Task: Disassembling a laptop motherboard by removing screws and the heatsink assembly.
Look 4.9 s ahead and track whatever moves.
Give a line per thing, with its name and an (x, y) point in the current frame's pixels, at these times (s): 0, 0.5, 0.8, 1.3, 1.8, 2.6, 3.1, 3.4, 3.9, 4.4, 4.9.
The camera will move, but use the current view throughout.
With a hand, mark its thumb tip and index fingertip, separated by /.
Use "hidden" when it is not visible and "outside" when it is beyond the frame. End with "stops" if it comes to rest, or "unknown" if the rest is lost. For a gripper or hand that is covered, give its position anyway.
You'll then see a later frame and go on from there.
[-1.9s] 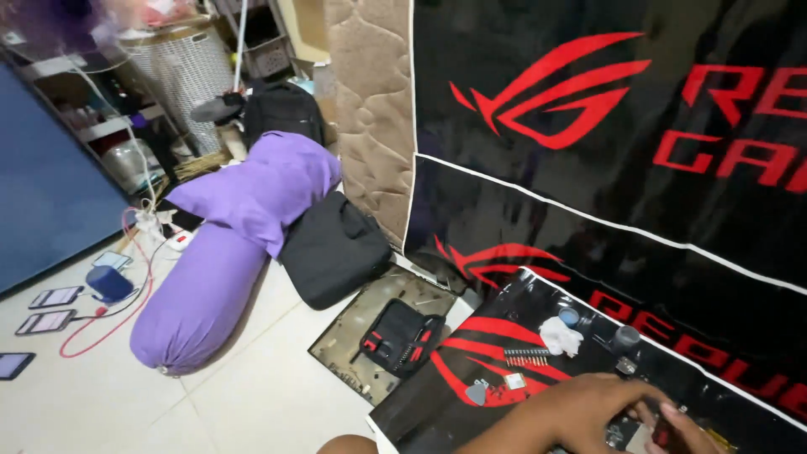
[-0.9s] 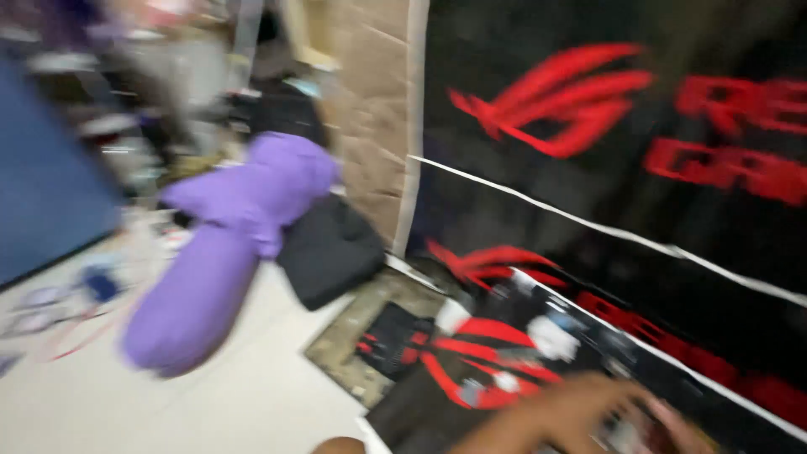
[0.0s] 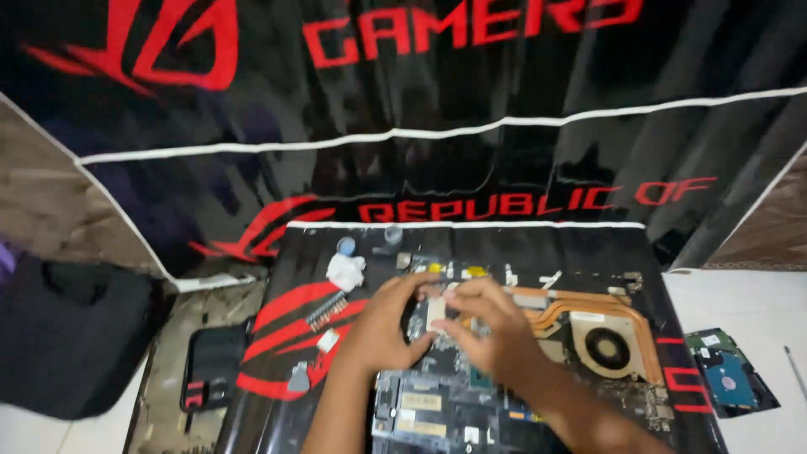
copper heatsink and fan assembly: (561, 323) (561, 323) (561, 323) (561, 323) (541, 302) (545, 298) (550, 298) (556, 298) (555, 298) (549, 296) (574, 290)
small red and black screwdriver: (451, 310) (462, 290) (454, 294) (529, 254) (672, 296) (680, 295) (689, 297) (691, 301) (679, 302) (697, 302) (717, 303)
left hand: (427, 337)/(434, 277) (438, 328)/(445, 274) (436, 327)/(445, 281) (432, 324)/(445, 277) (435, 320)/(442, 283) (437, 320)/(442, 284) (440, 322)/(444, 282) (444, 321)/(445, 282) (439, 315)/(435, 275) (436, 301)/(419, 258) (462, 294)/(452, 257)
right hand: (438, 331)/(447, 299) (453, 301)/(461, 272) (449, 304)/(455, 266) (528, 271)/(554, 221) (633, 320)/(637, 289) (648, 312)/(650, 309) (648, 314)/(650, 305) (658, 320)/(656, 299) (634, 369)/(651, 301) (619, 360)/(644, 301) (669, 360)/(690, 296)

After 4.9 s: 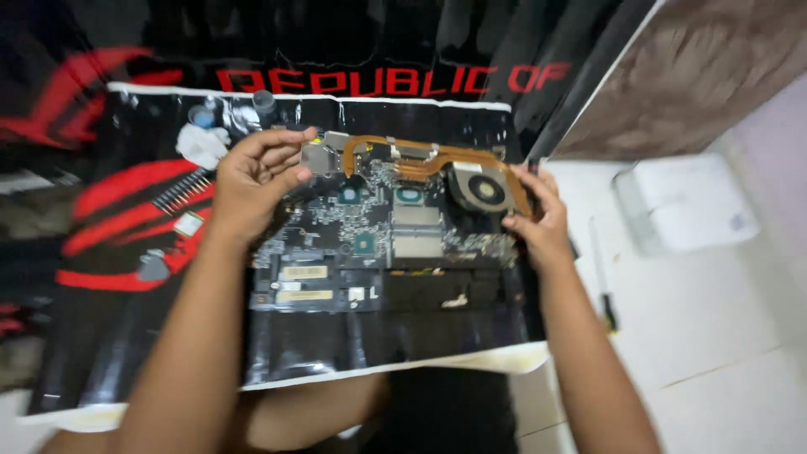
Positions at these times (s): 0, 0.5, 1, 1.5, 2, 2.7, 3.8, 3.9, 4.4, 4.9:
copper heatsink and fan assembly: (426, 170) (466, 156) (381, 180) (403, 149) (409, 152) (396, 161) (380, 173) (381, 170) (388, 171) (379, 167)
small red and black screwdriver: (533, 170) (507, 194) (480, 219) (502, 187) (517, 192) (518, 186) (511, 199) (509, 200) (512, 202) (507, 192)
left hand: (311, 172)/(298, 132) (362, 109)/(373, 71) (246, 193)/(247, 147) (327, 187)/(284, 96) (344, 184)/(281, 91) (324, 170)/(294, 99) (298, 132)/(266, 103) (293, 133)/(265, 106) (298, 130)/(304, 110) (305, 129)/(309, 110)
right hand: (497, 222)/(516, 169) (515, 249)/(536, 205) (438, 252)/(465, 199) (458, 231)/(494, 171) (462, 235)/(502, 170) (462, 237)/(510, 170) (447, 241)/(501, 183) (445, 245)/(497, 186) (440, 247)/(504, 191) (434, 256)/(499, 186)

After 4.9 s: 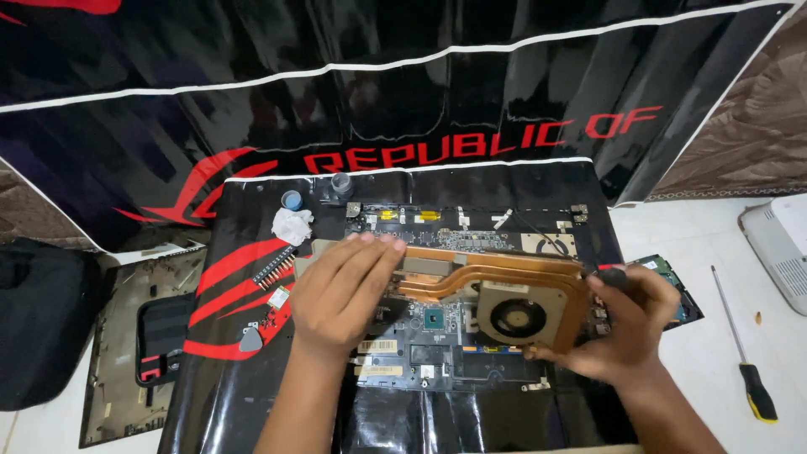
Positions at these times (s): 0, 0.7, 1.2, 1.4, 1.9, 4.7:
copper heatsink and fan assembly: (467, 284) (464, 238) (421, 222) (413, 229) (453, 260) (681, 293)
small red and black screwdriver: (609, 281) (601, 266) (602, 278) (600, 284) (626, 279) hidden
left hand: (395, 256)/(398, 242) (337, 221)/(352, 217) (307, 216)/(317, 212) (303, 219)/(312, 212) (320, 233)/(331, 215) (389, 381)/(357, 347)
right hand: (529, 349)/(598, 276) (579, 276)/(583, 258) (581, 275)/(578, 268) (572, 287)/(579, 269) (586, 278)/(596, 260) (667, 319)/(676, 317)

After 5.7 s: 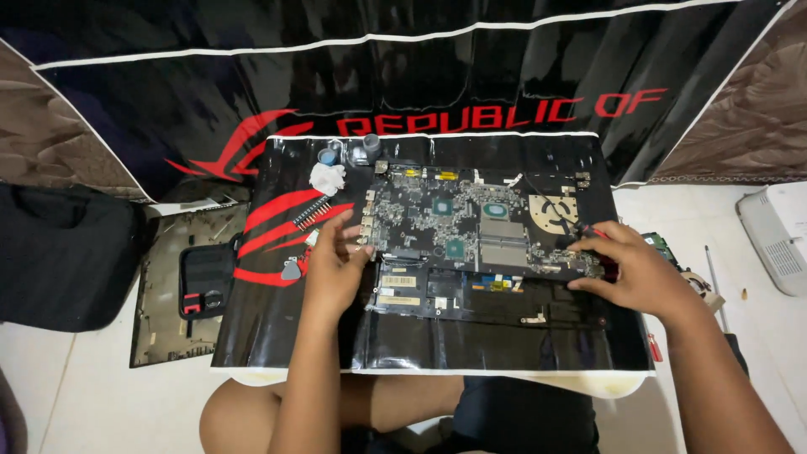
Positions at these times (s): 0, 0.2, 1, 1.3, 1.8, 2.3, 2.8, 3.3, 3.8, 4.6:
small red and black screwdriver: (595, 233) (597, 230) (603, 227) (615, 240) (545, 262) (533, 261) (538, 264) (535, 264) (543, 232) (540, 225)
laptop motherboard: (473, 227) (472, 222) (473, 214) (479, 206) stops
white ribbon cable: hidden hidden (471, 260) (471, 260) (471, 260) (481, 267) (477, 260) (482, 262) (497, 270) (492, 312)
left hand: (366, 254)/(350, 216) (366, 252)/(352, 217) (385, 248)/(367, 220) (382, 236)/(367, 220) (375, 221)/(371, 221) (467, 269)/(463, 262) (466, 268)/(468, 249) (474, 272)/(478, 254) (479, 259)/(479, 255) (481, 322)/(483, 315)
right hand: (575, 292)/(571, 253) (573, 284)/(570, 246) (576, 268)/(577, 232) (579, 256)/(595, 250) (512, 290)/(523, 268) (505, 299)/(506, 280) (515, 295)/(516, 283) (533, 292)/(519, 288) (521, 265)/(529, 259) (516, 254)/(524, 247)

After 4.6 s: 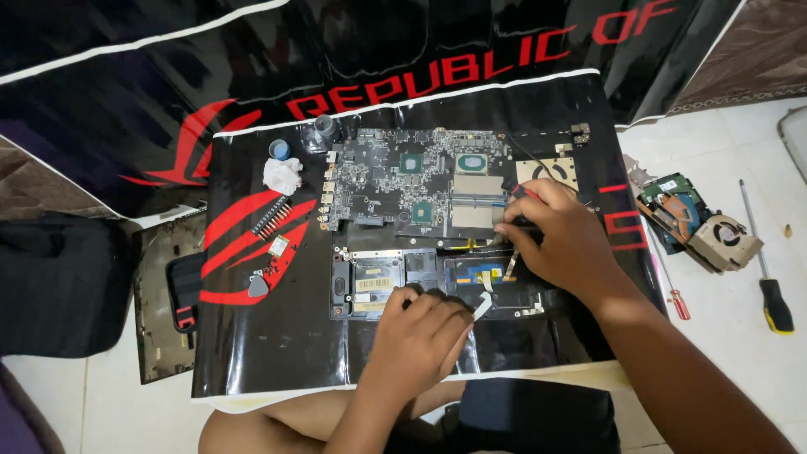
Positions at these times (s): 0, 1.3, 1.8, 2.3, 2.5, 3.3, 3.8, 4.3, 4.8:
small red and black screwdriver: (527, 194) (560, 186) (560, 178) (565, 169) (574, 168) (580, 153) (583, 148) stops
white ribbon cable: (483, 304) (446, 245) stops
left hand: (468, 322)/(469, 314) (467, 309)/(456, 280) (314, 201)/(299, 178) (296, 206)/(293, 190) (299, 208)/(298, 197) (323, 269)/(305, 259) (332, 266)/(298, 242) (327, 277)/(315, 262) (380, 278)/(362, 264)
right hand: (503, 231)/(511, 223) (530, 221)/(540, 212) (537, 248)/(532, 196) (554, 244)/(543, 197) (560, 243)/(547, 196) (570, 227)/(560, 183) (573, 219)/(562, 172) (569, 219)/(558, 175) (566, 218)/(555, 172)

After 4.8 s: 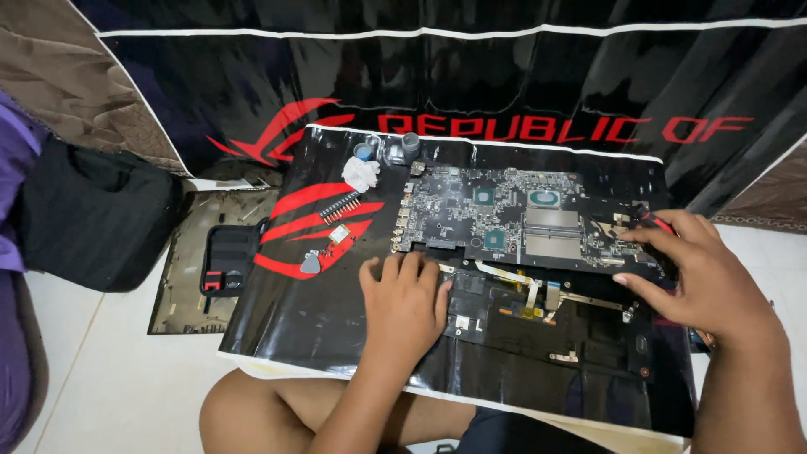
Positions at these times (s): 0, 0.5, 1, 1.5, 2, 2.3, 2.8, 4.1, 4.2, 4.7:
small red and black screwdriver: (656, 222) (659, 221) (653, 222) (654, 224) (656, 244) (679, 301) (648, 336) (545, 246) (544, 247) (535, 265)
laptop motherboard: (518, 221) (518, 219) (518, 221) (515, 219) (518, 222) (528, 223) (529, 257) (500, 313) stops
white ribbon cable: (507, 275) (527, 281) (529, 278) (533, 287) (533, 287) hidden hidden (508, 263) (508, 263) (501, 274)
left hand: (445, 282)/(432, 265) (497, 300)/(511, 266) (507, 290)/(508, 270) (443, 200)/(407, 175) (439, 172)/(403, 165) (447, 173)/(405, 150) (444, 230)/(429, 193) (479, 358)/(475, 345) (479, 360)/(477, 347) (473, 377)/(475, 350)
right hand: (626, 282)/(627, 238) (627, 280)/(627, 237) (619, 290)/(623, 244) (616, 299)/(619, 252) (607, 313)/(615, 262) (621, 317)/(648, 290) (623, 323)/(652, 348) (548, 274)/(540, 268) (547, 276)/(537, 270) (538, 279)/(517, 272)

